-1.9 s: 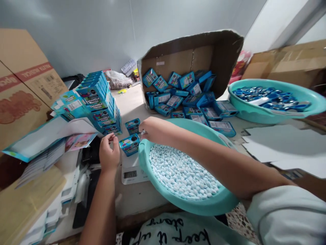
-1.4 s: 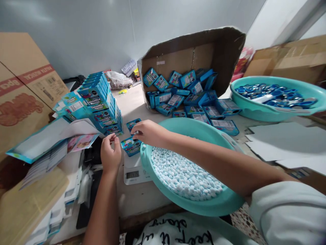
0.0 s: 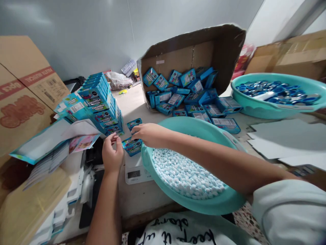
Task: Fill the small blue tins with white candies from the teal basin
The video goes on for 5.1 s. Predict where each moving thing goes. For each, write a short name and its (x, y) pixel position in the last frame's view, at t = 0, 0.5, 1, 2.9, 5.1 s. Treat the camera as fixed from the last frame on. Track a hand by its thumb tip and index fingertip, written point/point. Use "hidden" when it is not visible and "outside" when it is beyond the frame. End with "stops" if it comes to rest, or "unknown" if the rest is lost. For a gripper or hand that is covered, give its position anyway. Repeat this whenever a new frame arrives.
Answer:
small blue tin: (132, 146) (132, 146) (132, 146) (132, 146) (137, 128)
left hand: (118, 138)/(116, 133) (117, 138)/(116, 134) (117, 138)/(114, 133) (118, 140)/(121, 140) (142, 132)/(137, 116)
right hand: (143, 138)/(131, 141) (147, 147)/(144, 142) (146, 143)/(146, 147) (170, 150)/(172, 154) (165, 160)/(166, 156)

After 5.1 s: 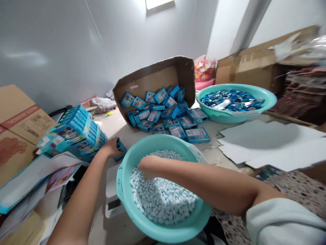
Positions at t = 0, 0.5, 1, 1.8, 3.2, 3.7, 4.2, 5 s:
small blue tin: (197, 135) (200, 137) (203, 140) (144, 168) (145, 163) (137, 159) (126, 156) (146, 174)
handful of white candies: hidden hidden hidden hidden hidden (148, 179) (145, 166) (147, 154)
left hand: (123, 154)/(119, 138) (114, 147)/(106, 134) (91, 205)/(82, 194) (144, 169)/(141, 152) (141, 171)/(142, 153) (138, 165)/(135, 149) (132, 159)/(126, 150) (149, 179)/(150, 170)
right hand: (145, 180)/(145, 177) (173, 137)/(165, 132) (198, 148)/(201, 129) unknown

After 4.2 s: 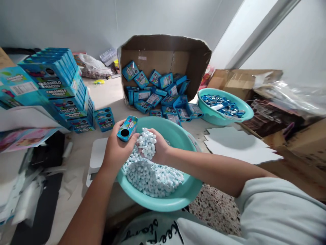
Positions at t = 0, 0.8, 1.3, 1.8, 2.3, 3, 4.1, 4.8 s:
small blue tin: (127, 129) (145, 150) (141, 148) (141, 147) (141, 148) (141, 145) (136, 139) (138, 139)
handful of white candies: (147, 143) (157, 130) (150, 130) (148, 131) (144, 134) (143, 131) hidden hidden
left hand: (137, 133)/(129, 121) (150, 155)/(150, 148) (146, 151)/(147, 143) (145, 150)/(147, 140) (147, 150)/(148, 138) (149, 146)/(149, 140) (142, 139)/(141, 129) (140, 142)/(141, 131)
right hand: (144, 128)/(138, 134) (158, 108)/(156, 117) (151, 110)/(148, 121) (150, 114)/(148, 120) (148, 117)/(145, 119) (146, 115)/(141, 123) (140, 130)/(140, 135) (135, 138)/(129, 137)

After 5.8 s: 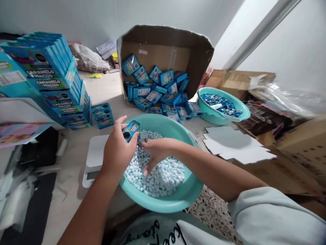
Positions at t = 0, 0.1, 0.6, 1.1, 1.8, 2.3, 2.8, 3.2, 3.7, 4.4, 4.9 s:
small blue tin: (131, 130) (131, 130) (139, 133) (142, 143) (145, 142) (143, 143) (143, 143) (143, 142) (147, 140) (142, 136) (139, 137)
handful of white candies: hidden hidden hidden (151, 130) (150, 120) (146, 121) (142, 132) hidden hidden hidden hidden
left hand: (136, 132)/(126, 117) (137, 133)/(127, 117) (139, 140)/(137, 126) (143, 143)/(145, 136) (148, 147)/(150, 138) (146, 147)/(147, 139) (147, 146)/(146, 140) (147, 146)/(148, 138) (151, 144)/(148, 135) (144, 139)/(140, 127) (145, 140)/(142, 128)
right hand: (146, 175)/(139, 143) (145, 177)/(138, 144) (148, 159)/(144, 157) (142, 135)/(144, 135) (136, 119)/(140, 121) (137, 116)/(137, 117) (136, 120)/(138, 122) (141, 117)/(141, 123) (146, 118)/(150, 125) (146, 133)/(150, 137) (147, 136)/(145, 141)

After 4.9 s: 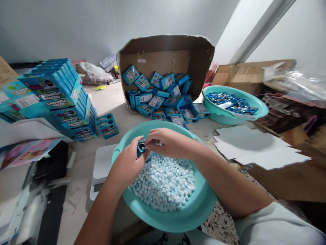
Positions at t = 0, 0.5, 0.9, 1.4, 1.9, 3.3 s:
small blue tin: (142, 147) (142, 149) (134, 135) (98, 152) stops
small blue tin: (178, 121) (178, 121) (178, 121) (178, 121) (177, 125) (138, 136)
left hand: (147, 150)/(144, 137) (149, 150)/(148, 141) (136, 137)/(126, 125) (101, 150)/(87, 143) (89, 167)/(68, 158) (147, 145)/(134, 139)
right hand: (148, 146)/(147, 151) (145, 145)/(140, 147) (152, 123)/(147, 119) (180, 100)/(175, 102) (175, 130)/(178, 125) (153, 172)/(139, 171)

